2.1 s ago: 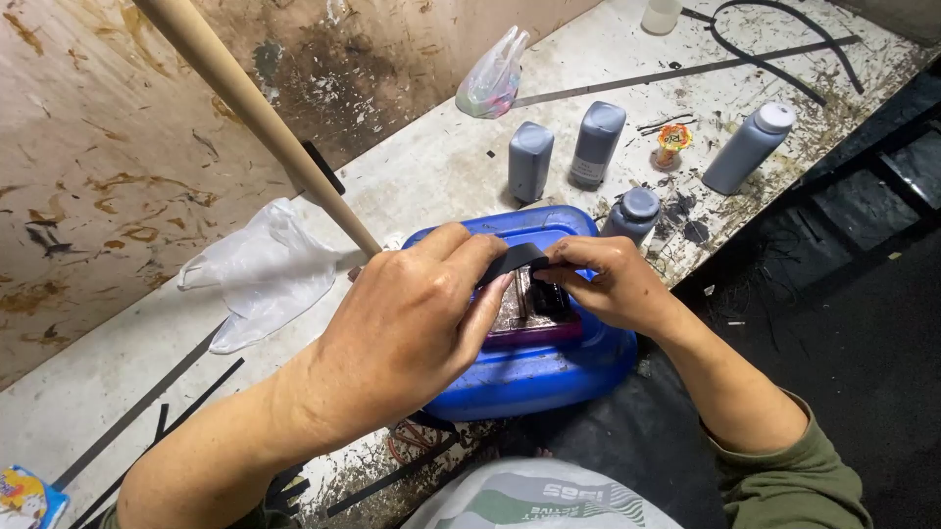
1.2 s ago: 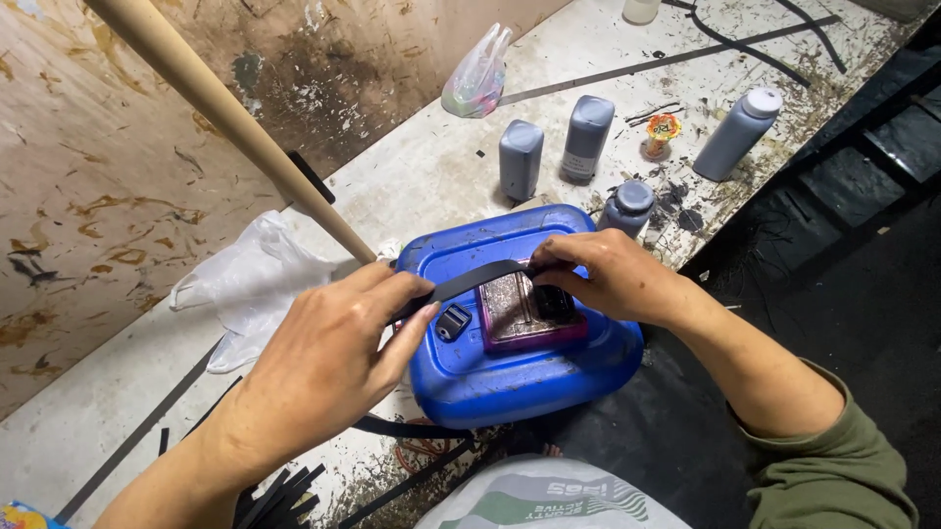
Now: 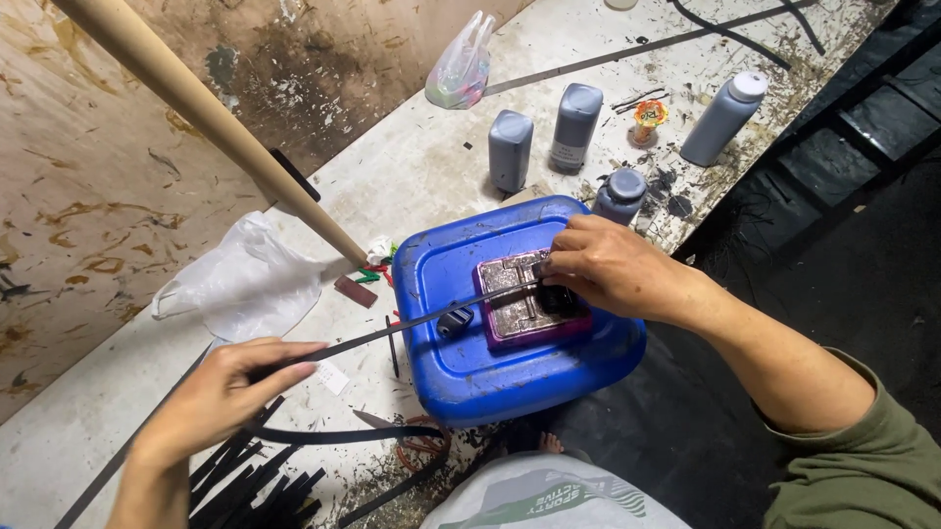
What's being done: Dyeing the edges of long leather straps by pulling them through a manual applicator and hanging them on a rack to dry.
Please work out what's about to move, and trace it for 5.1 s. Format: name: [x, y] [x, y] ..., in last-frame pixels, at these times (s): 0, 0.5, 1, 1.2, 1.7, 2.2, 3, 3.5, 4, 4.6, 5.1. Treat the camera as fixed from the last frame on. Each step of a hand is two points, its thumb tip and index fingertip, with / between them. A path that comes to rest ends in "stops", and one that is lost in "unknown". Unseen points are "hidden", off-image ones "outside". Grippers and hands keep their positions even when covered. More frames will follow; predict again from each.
long black leather strap: [375, 335] [356, 335] [465, 284] [520, 274] [529, 278] [552, 272] [571, 271] [589, 269] [602, 270] [549, 275] [550, 276]
left hand: [311, 374]/[328, 353] [270, 389]/[290, 366] [447, 330]/[444, 281] [503, 283]/[504, 272] [506, 287]/[503, 281] [525, 284]/[526, 277] [527, 281]/[528, 283] [529, 282]/[528, 280] [530, 285]/[532, 279] [528, 287]/[532, 281] [530, 281]/[536, 274]
right hand: [548, 278]/[552, 274] [567, 270]/[565, 270] [563, 266]/[567, 269] [560, 267]/[564, 268] [560, 268]/[568, 266] [584, 267]/[601, 264] [647, 259]/[646, 250] [689, 251]/[692, 246] [718, 260]/[718, 251] [558, 268]/[576, 267] [573, 265]/[583, 264]

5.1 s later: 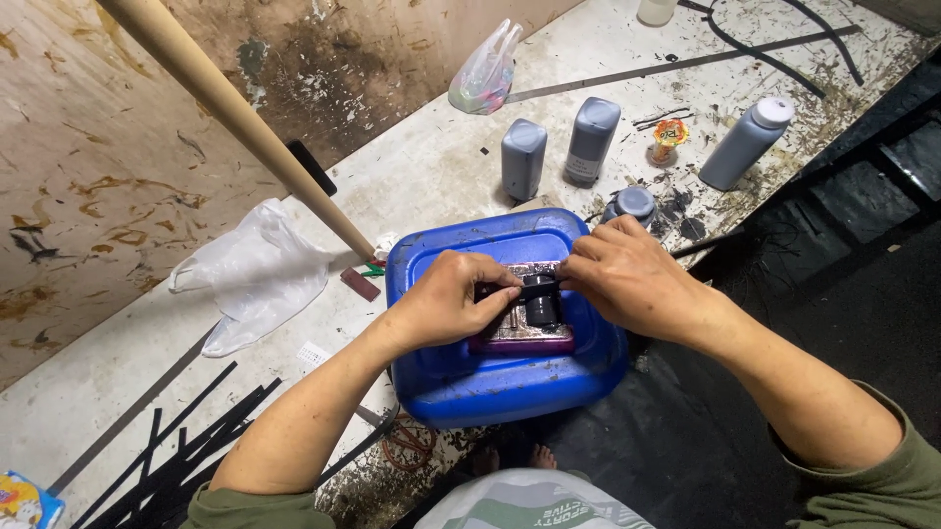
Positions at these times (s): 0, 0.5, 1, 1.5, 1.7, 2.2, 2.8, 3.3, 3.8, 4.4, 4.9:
long black leather strap: [538, 289] [536, 294] [520, 320] [490, 343] [483, 345] [456, 341] [450, 293] [450, 282] [431, 287] [409, 303] [391, 316]
left hand: [516, 293]/[523, 286] [507, 292]/[517, 292] [469, 319]/[483, 311] [412, 355]/[427, 336] [401, 358]/[415, 340] [386, 350]/[404, 341] [378, 333]/[393, 320] [349, 328]/[364, 325] [324, 326]/[342, 325] [313, 331]/[328, 336] [306, 343]/[322, 343]
right hand: [562, 281]/[573, 281] [564, 282]/[570, 288] [574, 308]/[580, 319] [568, 334]/[573, 351] [556, 340]/[563, 358] [549, 333]/[542, 340] [569, 275]/[563, 255] [583, 261]/[586, 251] [598, 268]/[604, 256] [567, 296]/[577, 287] [544, 308]/[549, 297]

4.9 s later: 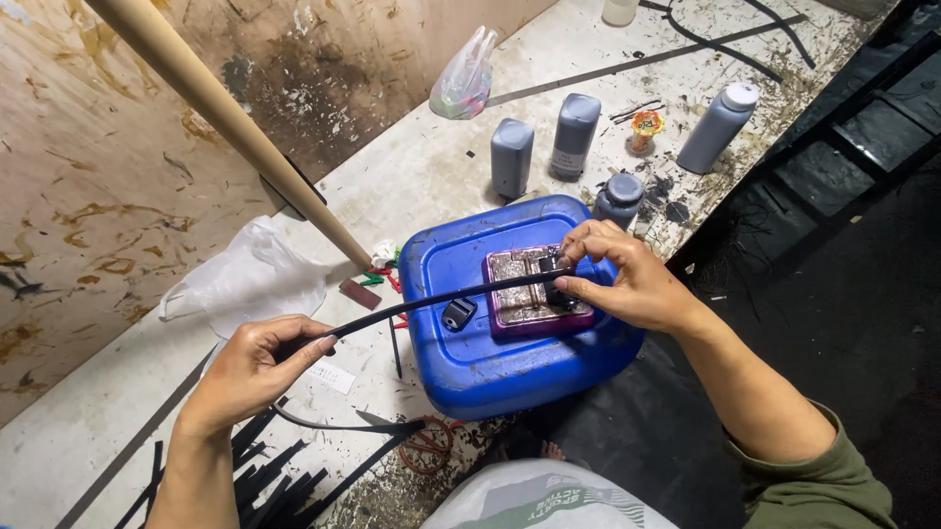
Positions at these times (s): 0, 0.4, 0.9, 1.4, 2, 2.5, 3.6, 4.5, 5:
long black leather strap: [412, 304] [404, 303] [406, 302] [402, 305] [403, 307] [403, 309] [426, 311] [427, 311] [436, 308]
left hand: [329, 338]/[344, 338] [329, 338]/[343, 339] [325, 338]/[339, 342] [327, 347]/[332, 343] [326, 351]/[330, 349] [323, 353]/[331, 349] [360, 342]/[372, 341] [362, 334]/[377, 334] [372, 328]/[384, 325]
right hand: [559, 283]/[562, 271] [558, 283]/[559, 275] [557, 285]/[555, 275] [551, 289]/[549, 276] [553, 288]/[550, 278] [549, 287]/[546, 280] [576, 285]/[578, 278] [577, 284]/[581, 278] [589, 283]/[591, 275]

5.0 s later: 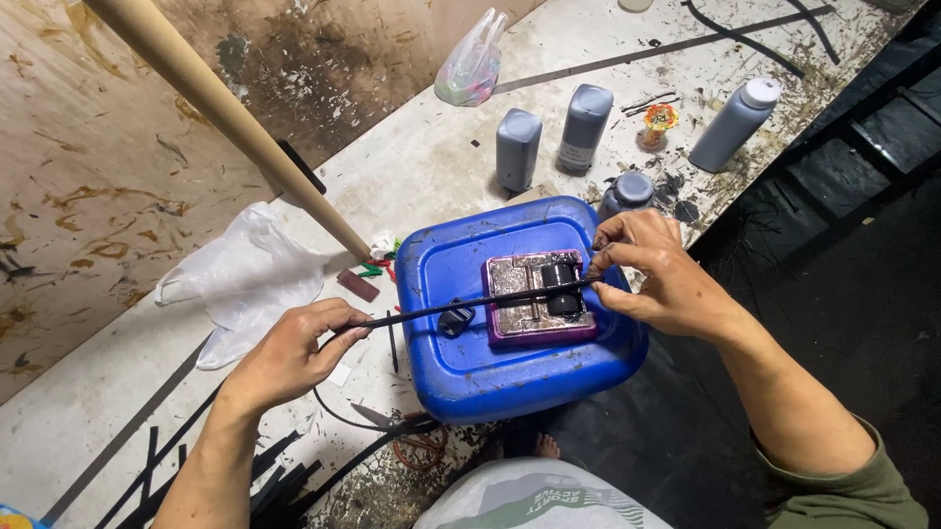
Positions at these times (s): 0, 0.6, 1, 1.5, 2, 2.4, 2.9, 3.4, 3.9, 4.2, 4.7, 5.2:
long black leather strap: [434, 310] [454, 302] [475, 299] [494, 299] [524, 295] [549, 292] [576, 286] [591, 284] [593, 281] [593, 280] [584, 283] [558, 287]
left hand: [366, 328]/[380, 324] [381, 321]/[394, 315] [396, 315]/[406, 311] [411, 317]/[417, 310] [443, 317]/[444, 308] [471, 308]/[472, 303] [510, 299]/[498, 292] [539, 296]/[524, 292] [539, 295]/[545, 291] [544, 297]/[549, 292] [555, 295]/[553, 293] [549, 297]/[546, 279]
right hand: [594, 289]/[597, 281] [615, 287]/[616, 278] [626, 284]/[629, 278] [640, 284]/[646, 276] [672, 286]/[680, 274] [699, 284]/[702, 276] [732, 283]/[735, 272] [752, 287]/[760, 274] [757, 286]/[764, 274] [813, 274]/[831, 254] [614, 280]/[619, 255] [562, 287]/[571, 278]

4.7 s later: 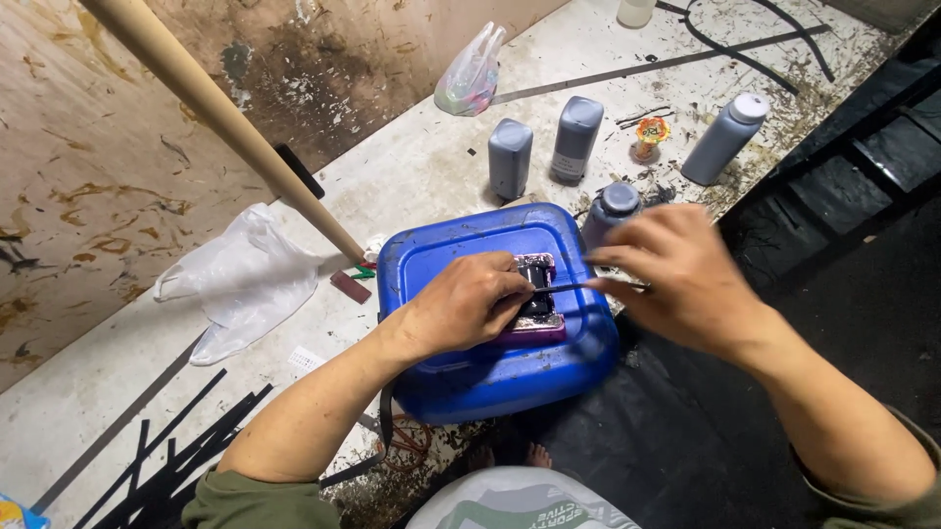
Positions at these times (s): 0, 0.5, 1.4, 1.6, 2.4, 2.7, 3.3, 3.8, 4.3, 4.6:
long black leather strap: [559, 288] [534, 292] [553, 296] [560, 296] [585, 295] [592, 295] [568, 290] [529, 295] [551, 292] [569, 292]
left hand: [530, 299]/[528, 298] [525, 301]/[523, 284] [512, 304]/[515, 304] [512, 304]/[513, 303] [518, 302]/[520, 298] stops
right hand: [587, 286]/[591, 262] [539, 293]/[547, 284] [585, 293]/[596, 288] [606, 294]/[616, 289] [687, 295]/[693, 289] [706, 297]/[714, 293] [623, 286]/[629, 260] [540, 290]/[553, 291] [582, 286]/[592, 285] [620, 288]/[630, 287]

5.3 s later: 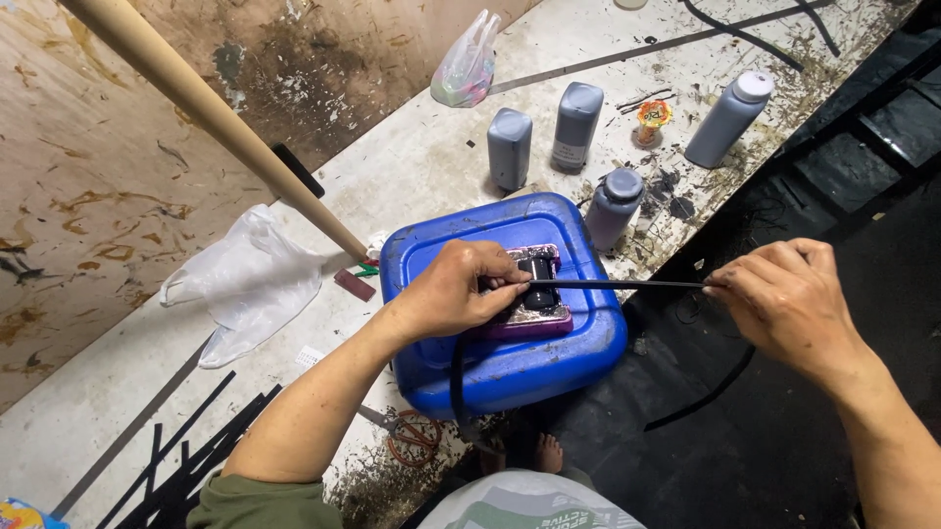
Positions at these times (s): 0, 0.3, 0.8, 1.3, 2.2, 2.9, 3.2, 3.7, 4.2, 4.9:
long black leather strap: [615, 284] [627, 287] [572, 274] [533, 282] [580, 282] [610, 285] [586, 271] [535, 284] [574, 279] [606, 273]
right hand: [708, 285]/[713, 281] [730, 293]/[736, 289] [629, 289]/[630, 266] [542, 279]/[551, 273] [632, 275]/[650, 280] [697, 289]/[702, 289] [641, 292]/[647, 267] [540, 275]/[552, 277] [625, 271]/[631, 274] [663, 300]/[667, 281]

